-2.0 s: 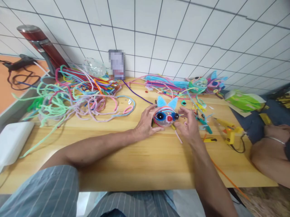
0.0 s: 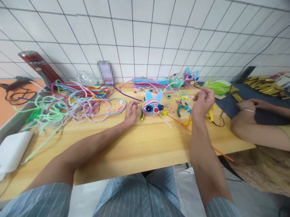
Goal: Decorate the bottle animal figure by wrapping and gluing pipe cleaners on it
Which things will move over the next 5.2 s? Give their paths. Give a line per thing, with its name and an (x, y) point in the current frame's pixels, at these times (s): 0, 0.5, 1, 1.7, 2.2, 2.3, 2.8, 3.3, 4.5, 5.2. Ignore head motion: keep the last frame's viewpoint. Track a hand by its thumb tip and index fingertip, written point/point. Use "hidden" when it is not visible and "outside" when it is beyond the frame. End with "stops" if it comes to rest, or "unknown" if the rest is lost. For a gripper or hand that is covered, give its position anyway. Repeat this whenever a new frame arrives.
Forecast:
left hand: (136, 104)/(139, 104) (153, 124)/(146, 102) unknown
right hand: (200, 90)/(197, 89) (172, 108)/(172, 105) (155, 113)/(157, 106) (155, 114)/(158, 105) (155, 114)/(160, 102) (155, 114)/(160, 102) (155, 114)/(159, 103) (155, 114)/(159, 101) (154, 112)/(156, 103) (167, 106)/(169, 98)

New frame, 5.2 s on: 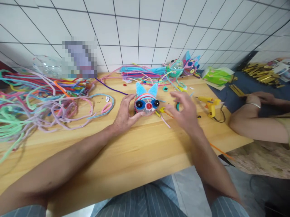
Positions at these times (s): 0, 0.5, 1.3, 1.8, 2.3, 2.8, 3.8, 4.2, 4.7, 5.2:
long orange pipe cleaner: (217, 149) (191, 127) (206, 150) (202, 144) (193, 135) (187, 131) (184, 129) (182, 128) stops
left hand: (144, 113)/(136, 96) (138, 111)/(132, 95) (154, 134)/(152, 134) (159, 123)/(156, 129) (149, 119)/(150, 127) (153, 123)/(150, 129) (154, 125)/(149, 129) (153, 125)/(150, 129) (153, 126)/(150, 130) (154, 129)/(151, 132)
right hand: (166, 105)/(168, 94) (189, 119)/(191, 119) (173, 123)/(171, 124) (163, 121)/(161, 122) (160, 117)/(161, 121) (156, 122)/(156, 125) (199, 117)/(202, 118) (187, 113)/(190, 112) (187, 105)/(190, 105) (184, 102)/(184, 103)

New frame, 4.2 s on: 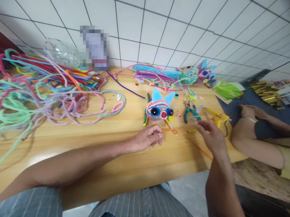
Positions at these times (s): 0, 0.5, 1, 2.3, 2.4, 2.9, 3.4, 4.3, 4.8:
long orange pipe cleaner: (193, 142) (193, 142) (192, 141) (174, 141) (174, 143) (174, 146) (176, 147) (209, 158) (217, 160)
green-handled pliers: (190, 110) (190, 110) (190, 110) (184, 132) (183, 133) (175, 137) (197, 115) (197, 124) (197, 124)
left hand: (166, 135)/(159, 136) (165, 136)/(160, 137) (166, 138)/(160, 139) (163, 138)/(164, 141) (164, 139)/(165, 141) (170, 139)/(166, 143) (161, 148)/(160, 149) (164, 135)/(164, 138) (163, 125)/(161, 126)
right hand: (196, 124)/(198, 124) (196, 116)/(198, 115) (192, 111)/(191, 112) (185, 132)/(186, 130) (184, 133)/(184, 131) (177, 137)/(175, 134) (199, 117)/(203, 115) (173, 135)/(168, 136) (175, 127)/(173, 129)

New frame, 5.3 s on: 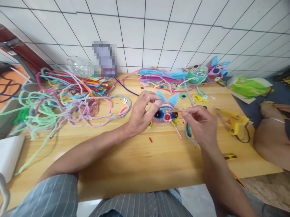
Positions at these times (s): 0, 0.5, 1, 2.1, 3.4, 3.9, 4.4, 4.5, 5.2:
long orange pipe cleaner: (232, 172) (205, 147) (208, 149) (215, 158) (203, 147) (208, 153) (206, 149) (201, 143) (202, 146)
green-handled pliers: (188, 128) (188, 128) (188, 128) (188, 128) (192, 119) outside (258, 143) (238, 168) (178, 172)
left hand: (161, 104)/(161, 104) (157, 108)/(161, 107) (164, 117)/(167, 110) (161, 112)/(166, 106) (171, 143)/(169, 148) (169, 139)/(168, 143) (170, 139)/(169, 142) stops
right hand: (183, 113)/(182, 115) (174, 112)/(173, 116) (175, 112)/(173, 113) (174, 112)/(174, 113) (200, 122)/(199, 121) (268, 122)/(261, 118) (281, 144)/(226, 133) (248, 182)/(207, 154) (184, 199)/(171, 167)

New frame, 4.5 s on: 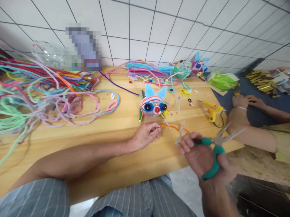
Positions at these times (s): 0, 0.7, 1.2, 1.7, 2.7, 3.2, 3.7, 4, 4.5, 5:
long orange pipe cleaner: (187, 131) (187, 133) (186, 134) (186, 135) (191, 133) (191, 133) (191, 133) (191, 133) (193, 119) (191, 113)
green-handled pliers: (215, 145) (168, 159) (173, 146) (171, 140) (180, 136) (187, 98) (179, 101) stops
light blue pipe cleaner: (181, 133) (181, 133) (181, 133) (181, 133) (181, 133) (181, 133) (181, 133) (186, 125) (182, 93) (183, 89)
left hand: (159, 130)/(159, 134) (159, 129)/(160, 132) (163, 131)/(161, 137) (166, 135)/(167, 141) (163, 136)/(162, 143) (164, 135)/(163, 137) (164, 136)/(163, 139) (164, 137)/(163, 141) (163, 139)/(163, 141) (163, 135)/(164, 137)
right hand: (222, 155)/(191, 139) (174, 180)/(162, 156) (171, 156)/(168, 142) (173, 151)/(167, 143) (177, 143)/(175, 136) (183, 102)/(184, 102) (201, 123)/(206, 123) (190, 127)/(195, 127) (188, 98)/(188, 96) (184, 130)/(182, 128)

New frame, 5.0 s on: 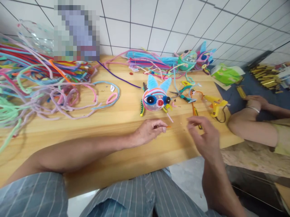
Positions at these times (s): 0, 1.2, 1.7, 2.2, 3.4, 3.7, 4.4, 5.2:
bottle animal figure with blue ears and red nose: (156, 99) (156, 99) (156, 99) (156, 99) (159, 104) stops
short orange pipe cleaner piece: (168, 127) (169, 128) (162, 136) (155, 133) stops
yellow hot glue gun: (216, 104) (216, 104) (216, 104) (219, 99) hidden hidden (189, 115) (189, 115)
left hand: (166, 129)/(167, 131) (168, 132)/(165, 130) (159, 135)/(158, 137) (160, 134)/(159, 123) (162, 117)/(154, 92) stops
right hand: (189, 125)/(186, 122) (173, 130)/(174, 133) (214, 115)/(219, 117) (214, 100)/(217, 106) unknown

